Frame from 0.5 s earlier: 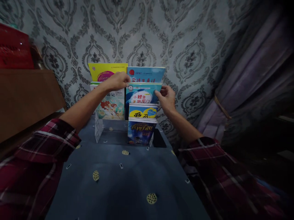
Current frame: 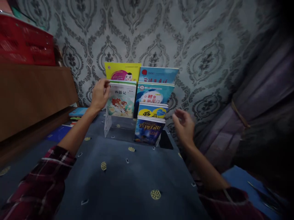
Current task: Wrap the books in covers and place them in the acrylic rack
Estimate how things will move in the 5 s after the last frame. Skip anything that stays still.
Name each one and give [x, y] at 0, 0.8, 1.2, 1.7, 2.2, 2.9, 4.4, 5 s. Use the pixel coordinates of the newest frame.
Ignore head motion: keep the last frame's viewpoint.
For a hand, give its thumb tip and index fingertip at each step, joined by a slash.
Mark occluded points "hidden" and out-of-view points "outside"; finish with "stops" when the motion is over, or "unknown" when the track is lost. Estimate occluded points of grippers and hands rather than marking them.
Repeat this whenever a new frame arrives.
thin dark blue booklet: [59, 133] [59, 133] [59, 133] [59, 133] [59, 133] [62, 135] [81, 147] [87, 150]
left hand: [111, 86]/[111, 82] [107, 98]/[108, 97] [105, 131]/[105, 130] [88, 141]/[90, 140] [90, 142]/[94, 141] [73, 141]/[67, 136] [76, 144]/[74, 138] [88, 146]/[84, 140]

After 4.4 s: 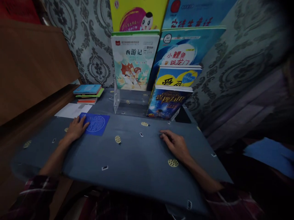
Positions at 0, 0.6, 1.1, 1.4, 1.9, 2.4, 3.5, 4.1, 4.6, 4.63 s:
thin dark blue booklet: [93, 124] [99, 126] [106, 127] [120, 130] [120, 130] [132, 135] [143, 138] [147, 140] [154, 143] [154, 143]
left hand: [88, 122]/[84, 116] [100, 123]/[95, 117] [103, 125]/[97, 118] [118, 131]/[112, 121] [117, 128]/[110, 120] [127, 133]/[121, 124] [141, 136]/[143, 130] [146, 138]/[148, 131] [150, 140]/[152, 133] [149, 140]/[150, 132]
right hand: [163, 135]/[158, 133] [156, 140]/[151, 137] [149, 155]/[143, 147] [151, 153]/[147, 151] [152, 150]/[147, 147] [153, 145]/[149, 138] [142, 140]/[141, 130] [147, 143]/[146, 130] [155, 147]/[154, 133] [155, 147]/[154, 133]

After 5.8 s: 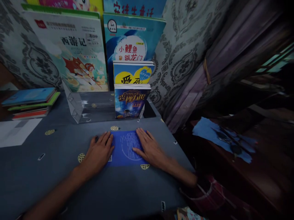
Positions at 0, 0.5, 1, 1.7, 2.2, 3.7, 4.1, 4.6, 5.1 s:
thin dark blue booklet: [124, 148] [124, 148] [126, 146] stops
left hand: [112, 145]/[113, 136] [101, 135]/[108, 130] [101, 136]/[108, 130] [106, 141]/[107, 132] [107, 141]/[107, 133] [136, 140]/[148, 140] [135, 151]/[154, 158] [126, 153]/[135, 150] [115, 145]/[116, 136]
right hand: [131, 149]/[133, 130] [134, 147]/[134, 132] [107, 156]/[97, 149] [112, 167]/[104, 158] [140, 138]/[137, 129] [150, 134]/[143, 123] [148, 134]/[143, 124] [144, 136]/[141, 126] [121, 140]/[112, 131]

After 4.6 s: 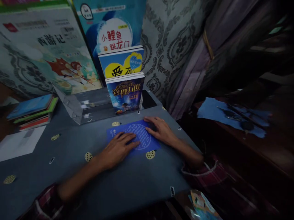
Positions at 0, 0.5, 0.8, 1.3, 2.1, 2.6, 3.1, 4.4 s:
thin dark blue booklet: [132, 138] [131, 140] [129, 140] [131, 141] [130, 140] [131, 139] [132, 136] [102, 124]
left hand: [130, 147]/[139, 142] [119, 141]/[119, 132] [120, 141]/[120, 132] [124, 158]/[118, 131] [123, 159]/[128, 145] [127, 152]/[133, 141] [121, 148]/[126, 149] [89, 132]/[93, 135]
right hand: [146, 127]/[142, 118] [124, 135]/[114, 128] [141, 130]/[136, 122] [124, 153]/[121, 137] [147, 148]/[142, 137] [147, 153]/[140, 139] [150, 139]/[147, 134] unknown

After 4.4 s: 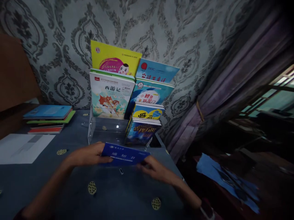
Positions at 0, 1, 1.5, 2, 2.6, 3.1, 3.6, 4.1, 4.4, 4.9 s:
thin dark blue booklet: [124, 155] [121, 154] [119, 153] [102, 106] [113, 99] [121, 94] [139, 99] [147, 99] [149, 101] [149, 100]
left hand: [114, 161]/[112, 164] [108, 156]/[106, 160] [108, 155]/[106, 159] [101, 115]/[98, 125] unknown

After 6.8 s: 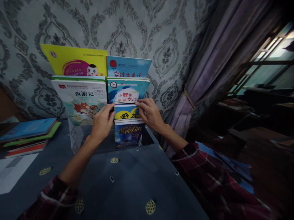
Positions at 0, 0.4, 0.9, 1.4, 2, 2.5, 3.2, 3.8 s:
left hand: [114, 112]/[117, 105] [113, 112]/[115, 102] [114, 116]/[114, 108] [113, 116]/[115, 104] [114, 115]/[117, 104] [114, 117]/[116, 106] [79, 148]/[86, 143] unknown
right hand: [140, 108]/[132, 104] [145, 107]/[139, 100] [144, 111]/[144, 99] unknown

